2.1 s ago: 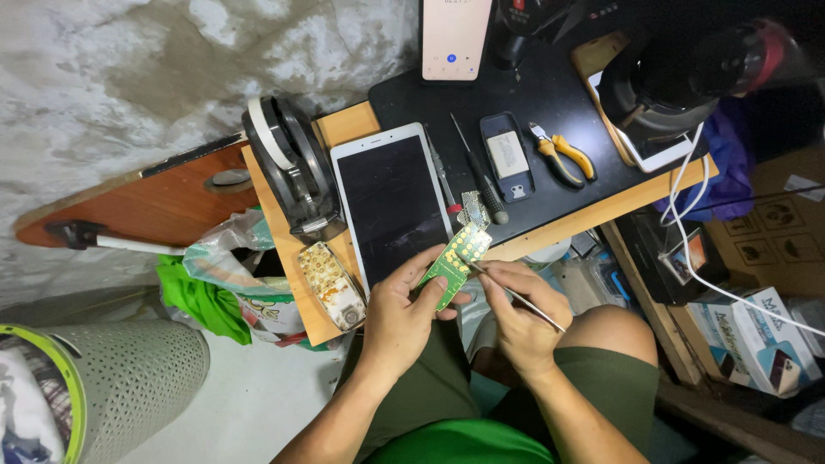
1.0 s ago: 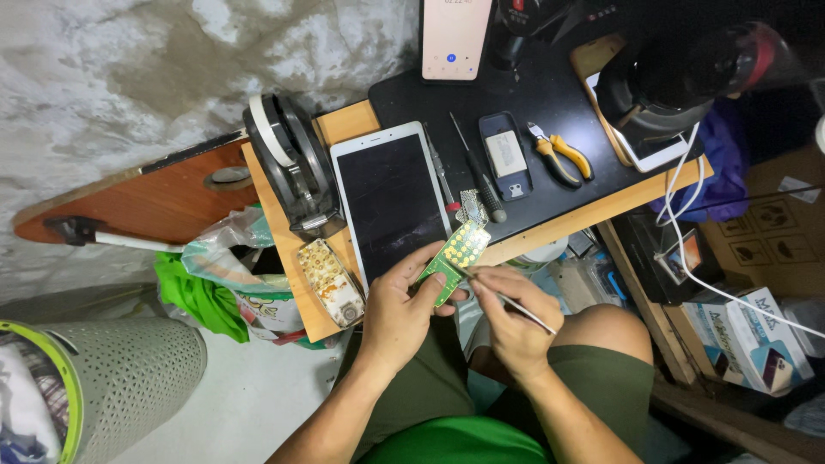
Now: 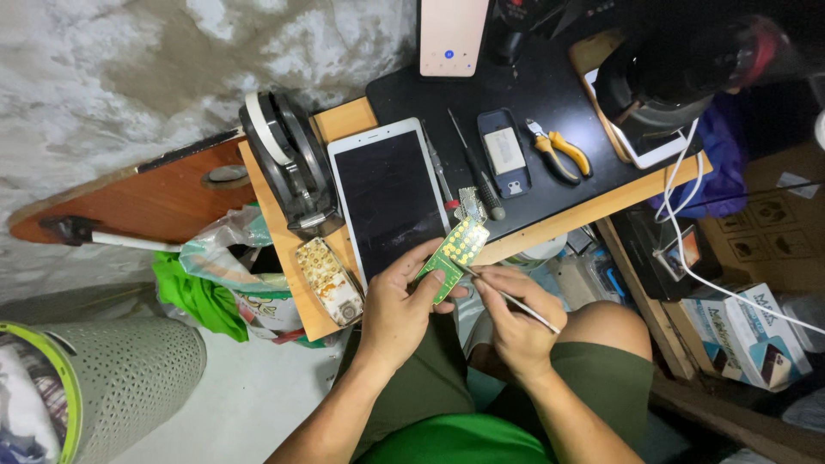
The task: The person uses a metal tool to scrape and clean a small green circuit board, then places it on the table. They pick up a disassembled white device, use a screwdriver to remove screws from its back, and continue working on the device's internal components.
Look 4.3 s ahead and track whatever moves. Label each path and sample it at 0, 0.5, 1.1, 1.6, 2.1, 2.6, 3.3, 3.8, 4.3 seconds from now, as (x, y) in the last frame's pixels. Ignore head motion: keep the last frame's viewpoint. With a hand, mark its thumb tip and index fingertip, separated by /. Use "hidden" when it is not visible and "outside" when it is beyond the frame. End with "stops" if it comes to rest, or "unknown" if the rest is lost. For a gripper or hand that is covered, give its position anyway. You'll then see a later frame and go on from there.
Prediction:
green circuit board: (452, 256) (451, 254) (452, 254) (452, 254) (451, 255) (450, 254) (452, 256) (499, 335) (500, 291)
thin metal scraping tool: (516, 302) (529, 299) (532, 295) (534, 301) (531, 305) (528, 296) (536, 283) (547, 303) (554, 316)
left hand: (441, 268)/(445, 239) (442, 267)/(445, 238) (441, 268)/(446, 238) (440, 267)/(445, 238) (440, 266)/(444, 237) (440, 266)/(445, 238) (442, 267)/(446, 238) (466, 336)/(481, 320) (451, 359)/(457, 337)
right hand: (485, 281)/(491, 274) (489, 280)/(496, 271) (493, 277)/(499, 268) (498, 282)/(503, 275) (498, 287)/(501, 278) (501, 281)/(506, 274) (505, 267)/(511, 258) (538, 306)/(530, 317) (526, 291)/(524, 290)

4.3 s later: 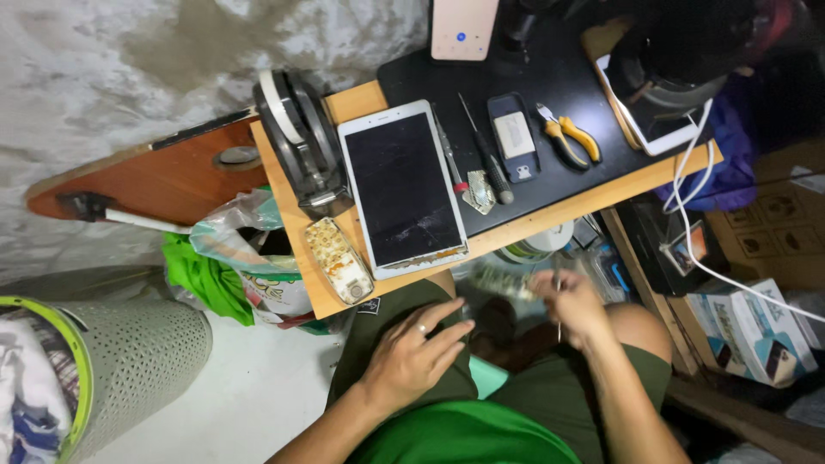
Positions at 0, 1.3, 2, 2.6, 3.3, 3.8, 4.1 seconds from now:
thin metal scraping tool: (559, 309) (488, 282) (497, 239) (491, 257) (484, 280) (476, 139) (453, 110)
small silvery keypad membrane: (478, 192) (478, 192) (484, 210) (462, 269) (229, 206) hidden hidden
left hand: (457, 348)/(463, 326) (432, 337)/(430, 326) (438, 342)/(438, 329) (438, 298)/(458, 288) (245, 231)/(248, 218) (265, 225)/(266, 232) (261, 234)/(261, 235)
right hand: (532, 283)/(530, 283) (488, 293)/(497, 291) (499, 245)/(492, 208) (484, 279)/(476, 261) (471, 303)/(472, 277) (478, 164)/(487, 145) (451, 139)/(463, 134)

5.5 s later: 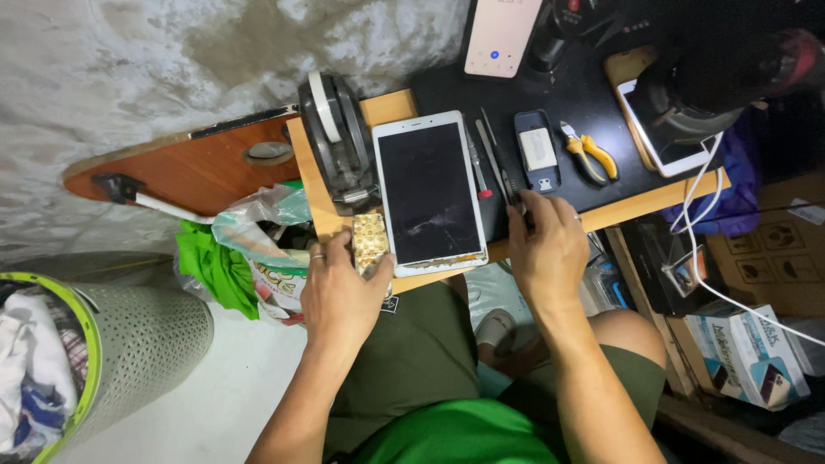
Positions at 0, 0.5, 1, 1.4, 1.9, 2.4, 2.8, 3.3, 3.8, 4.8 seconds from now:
black screwdriver with grey cap: (511, 191) (577, 186) (561, 285) (527, 296) (570, 324) (568, 311) (561, 317) (574, 308) (577, 320) (549, 314)
old white mobile phone: (370, 249) (364, 253) (376, 270) (459, 304) (500, 241) (504, 242) (502, 241) (500, 241) (497, 251) (474, 254)
left hand: (389, 258)/(345, 233) (382, 255)/(359, 244) (373, 257)/(388, 237) (407, 260)/(474, 291) (493, 228)/(479, 185) (526, 246)/(500, 186) (521, 238)/(496, 188) (512, 246)/(483, 191) (506, 279)/(481, 203) (474, 261)/(454, 197)
right hand: (514, 207)/(527, 193) (645, 200)/(637, 199) (611, 250)/(600, 231) (494, 303)/(489, 275) (516, 296)/(539, 266) (526, 288)/(520, 268) (524, 286)/(521, 273) (503, 284)/(536, 250) (512, 300)/(522, 264) (524, 275)/(499, 283)

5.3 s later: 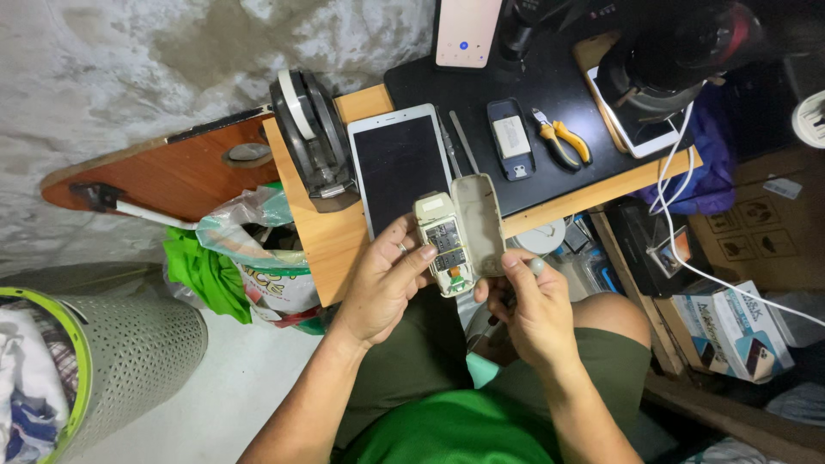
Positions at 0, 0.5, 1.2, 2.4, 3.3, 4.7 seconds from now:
black screwdriver with grey cap: (516, 291) (523, 280) (497, 305) (508, 308) (509, 305) (504, 295)
old white mobile phone: (445, 244) (460, 256) (457, 253) (468, 243) (463, 247) (466, 267)
white phone back cover: (480, 224) (473, 206) (436, 194) (275, 248) hidden hidden
black and white phone battery: (445, 242) (462, 256) (458, 255) (468, 241) (464, 247) (469, 268)
left hand: (430, 247)/(439, 212) (446, 256)/(461, 230) (435, 250)/(440, 216) (282, 238)/(288, 232) (331, 259)/(355, 237) (436, 255)/(482, 237)
right hand: (511, 254)/(489, 263) (501, 257)/(489, 248) (469, 292)/(463, 282) (484, 284)/(483, 273) (482, 288)/(476, 275) (486, 284)/(488, 264)

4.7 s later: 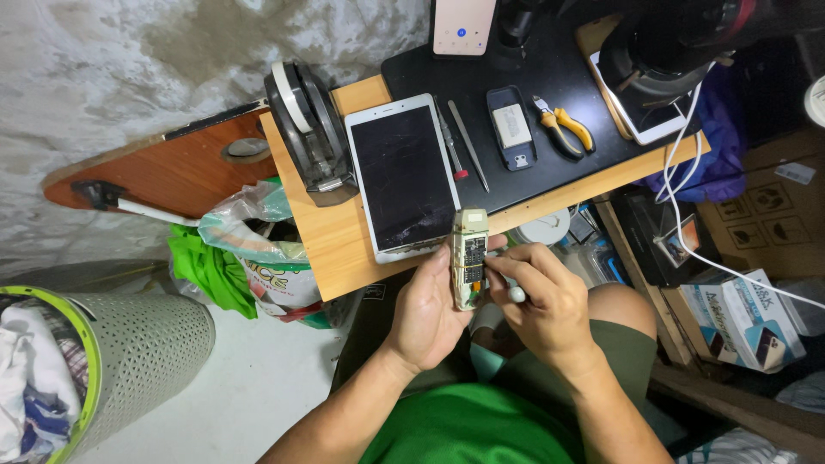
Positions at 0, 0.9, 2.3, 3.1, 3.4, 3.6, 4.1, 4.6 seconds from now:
black screwdriver with grey cap: (509, 286) (502, 291) (506, 275) (495, 272) (523, 262) (529, 280) (510, 284) (493, 287)
old white mobile phone: (470, 258) (465, 262) (462, 273) (457, 272) (451, 260) (448, 253) (453, 248) (447, 247)
black and white phone battery: (473, 259) (469, 262) (463, 278) (460, 274) (452, 260) (448, 255) (454, 250) (448, 248)
left hand: (440, 246)/(486, 227) (437, 251)/(469, 232) (439, 261)/(470, 255) (440, 256)/(465, 248) (431, 245)/(467, 239) (422, 241)/(460, 232) (450, 284)/(437, 221) (442, 280)/(430, 214)
right hand: (491, 275)/(493, 255) (475, 276)/(485, 272) (486, 269)/(493, 255) (480, 264)/(488, 252) (491, 246)/(501, 238) (486, 271)/(491, 259) (471, 278)/(469, 265) (466, 273)/(467, 255)

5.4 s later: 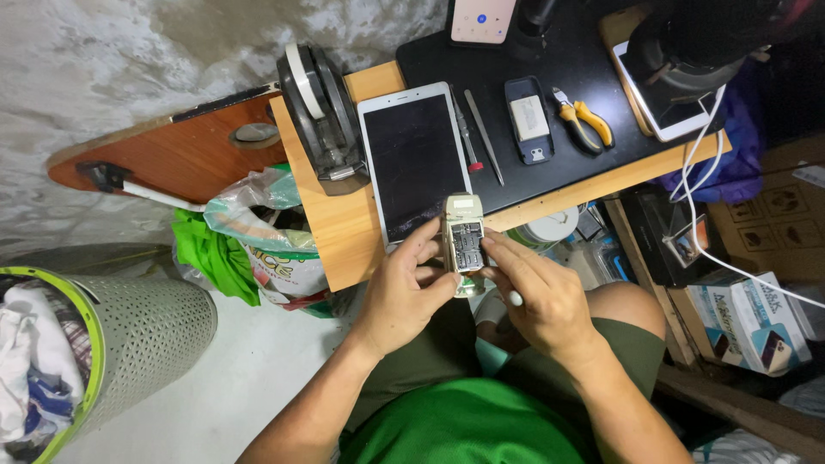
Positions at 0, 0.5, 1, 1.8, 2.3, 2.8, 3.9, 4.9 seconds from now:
black screwdriver with grey cap: (513, 298) (509, 279) (542, 269) (541, 295) (531, 287) (580, 269) (546, 280) (654, 215)
old white mobile phone: (465, 245) (470, 239) (457, 232) (479, 245) (483, 249) (466, 252) (459, 238) (469, 222)
black and white phone battery: (467, 245) (478, 245) (509, 246) (518, 280) (512, 269) (560, 247) (550, 241) (597, 207)
left hand: (458, 277)/(446, 211) (463, 277)/(449, 221) (463, 272)/(437, 215) (475, 282)/(460, 216) (475, 286)/(463, 224) (459, 284)/(449, 226) (456, 270)/(443, 215) (468, 253)/(459, 199)
right hand: (488, 270)/(487, 239) (468, 267)/(490, 232) (499, 256)/(506, 239) (497, 282)/(512, 267) (497, 270)/(513, 255) (549, 252)/(549, 243) (552, 237)/(546, 239) (618, 205)/(622, 188)

